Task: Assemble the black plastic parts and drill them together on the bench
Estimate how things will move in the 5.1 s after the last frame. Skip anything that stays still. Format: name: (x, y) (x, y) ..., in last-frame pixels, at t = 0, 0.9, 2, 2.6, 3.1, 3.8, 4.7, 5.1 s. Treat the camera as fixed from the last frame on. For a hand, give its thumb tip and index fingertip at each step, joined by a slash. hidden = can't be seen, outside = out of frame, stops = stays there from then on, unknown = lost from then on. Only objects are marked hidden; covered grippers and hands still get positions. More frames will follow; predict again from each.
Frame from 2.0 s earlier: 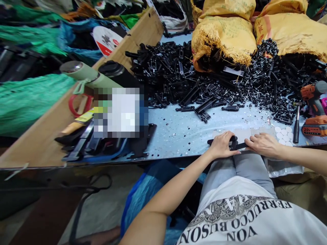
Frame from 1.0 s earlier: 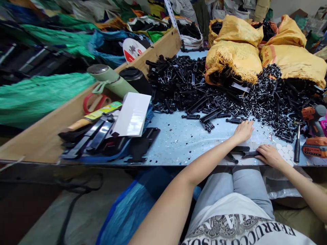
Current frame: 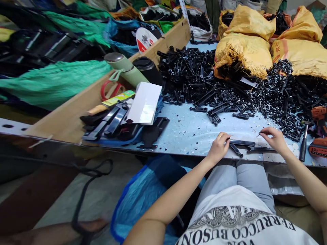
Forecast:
black plastic bar with hinged link: (242, 144) (241, 144) (259, 205) (235, 123) stops
black forked plastic arm: (262, 150) (257, 150) (270, 201) hidden hidden hidden hidden hidden
black plastic channel bar: hidden hidden hidden hidden (238, 107) (241, 142) (221, 154) (233, 146)
short black plastic link: hidden hidden hidden hidden (197, 110) (229, 136) (222, 139) (219, 141)
left hand: (229, 140)/(232, 138) (243, 150)/(245, 141) (244, 193)/(254, 187) (231, 112)/(230, 108) (206, 110)/(203, 105) (231, 138)/(232, 128) (209, 152)/(209, 138) (220, 143)/(218, 135)
right hand: (261, 134)/(261, 133) (255, 153)/(255, 142) (275, 192)/(255, 180) (238, 96)/(237, 89) (238, 106)/(237, 97) (238, 131)/(234, 123) (217, 148)/(215, 135) (227, 138)/(224, 130)

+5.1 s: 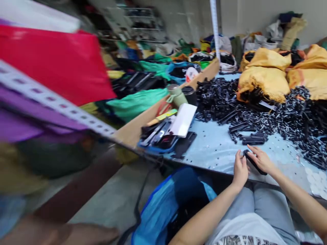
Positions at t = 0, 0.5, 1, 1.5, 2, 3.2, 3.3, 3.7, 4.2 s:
black plastic channel bar: (255, 163) (251, 161) (251, 162) (252, 160) (251, 163) (265, 161) stops
short black plastic link: (242, 156) hidden hidden hidden hidden (258, 168) stops
black forked plastic arm: hidden (302, 106) (305, 122) (278, 170) (275, 170) (289, 169) stops
left hand: (243, 158)/(241, 150) (256, 164)/(261, 160) (257, 164)/(261, 159) (268, 167)/(266, 157) (269, 178)/(265, 161) (263, 122)/(264, 122) (262, 128)/(262, 127) (254, 156)/(253, 158) (257, 157)/(257, 156)
right hand: (250, 153)/(247, 145) (297, 111)/(305, 108) (299, 123)/(299, 124) (278, 176)/(281, 172) (278, 174)/(282, 171) (285, 129)/(284, 128) (285, 130)/(284, 128) (287, 132)/(287, 129) (270, 128)/(270, 126)

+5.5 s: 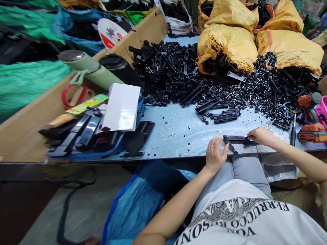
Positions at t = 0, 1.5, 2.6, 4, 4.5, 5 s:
black plastic channel bar: (237, 138) (238, 140) (257, 185) (222, 123) stops
black forked plastic arm: (251, 143) (255, 142) (268, 188) hidden hidden hidden
black plastic channel bar: hidden hidden hidden (232, 85) (258, 113) (249, 125)
left hand: (227, 145)/(224, 140) (249, 148)/(247, 138) (249, 189)/(253, 168) (194, 84)/(190, 78) (215, 145)/(215, 141) (221, 140)/(224, 135)
right hand: (249, 138)/(248, 138) (254, 146)/(248, 139) (241, 166)/(233, 159) (230, 88)/(235, 87) (251, 129)/(250, 122) unknown

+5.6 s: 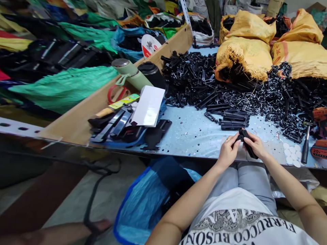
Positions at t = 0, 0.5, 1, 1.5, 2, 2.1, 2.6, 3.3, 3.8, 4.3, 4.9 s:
black plastic channel bar: (248, 144) (244, 140) (239, 148) (239, 145) (233, 146) (231, 147) (230, 147) (241, 147) stops
short black plastic link: (237, 140) (238, 139) (231, 155) hidden hidden hidden hidden hidden (233, 155) stops
black forked plastic arm: hidden hidden hidden (286, 103) (259, 151) (257, 150) (256, 146) (258, 151) stops
left hand: (239, 141)/(240, 133) (237, 140)/(239, 130) (227, 146)/(226, 138) (240, 146)/(246, 143) (249, 152)/(248, 143) (250, 157)/(247, 143) (247, 152)/(245, 143) (268, 114)/(268, 110) (262, 114)/(263, 115) (233, 133)/(230, 133) (228, 142)/(227, 142)
right hand: (245, 139)/(242, 129) (242, 143)/(241, 129) (241, 107)/(238, 93) (283, 111)/(285, 105) (258, 157)/(260, 153) (258, 155)/(261, 152) (257, 150)/(261, 147) (260, 155)/(261, 150) (285, 96)/(293, 84) (318, 78)/(316, 74) (271, 115)/(270, 115)

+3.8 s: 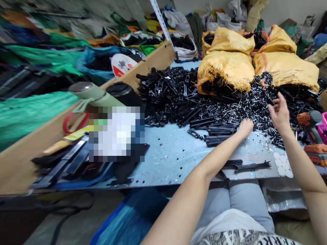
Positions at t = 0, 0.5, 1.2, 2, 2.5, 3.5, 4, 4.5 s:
black plastic channel bar: (232, 163) (232, 163) (233, 162) (234, 160) (233, 159) (234, 162) (233, 173) (253, 218)
black forked plastic arm: (253, 166) (253, 166) (253, 166) (253, 166) (253, 166) (247, 169) (247, 178) (259, 218)
left hand: (250, 125)/(251, 126) (219, 152)/(217, 152) (215, 163)/(214, 163) (218, 164)/(220, 160) (218, 163)/(219, 160) (233, 173)/(234, 161) (233, 172)/(225, 173) (244, 231)/(246, 193)
right hand: (269, 108)/(275, 95) (296, 89)/(294, 85) (260, 125)/(259, 124) unknown

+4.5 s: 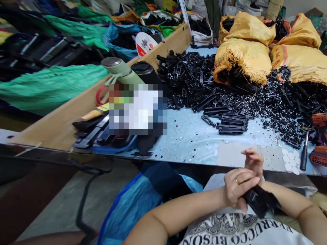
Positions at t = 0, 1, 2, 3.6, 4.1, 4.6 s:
black plastic channel bar: (257, 201) (228, 139) stops
black plastic channel bar: hidden (254, 105) (247, 154) (326, 144) (255, 153) (246, 147)
left hand: (253, 207)/(255, 177) (198, 102)/(199, 100) (239, 156)/(243, 154) (207, 112)/(204, 107) unknown
right hand: (238, 165)/(235, 162) (250, 108)/(251, 99) (248, 156)/(245, 147) (312, 148)/(306, 135) (252, 147)/(250, 141) (244, 134)/(240, 128)

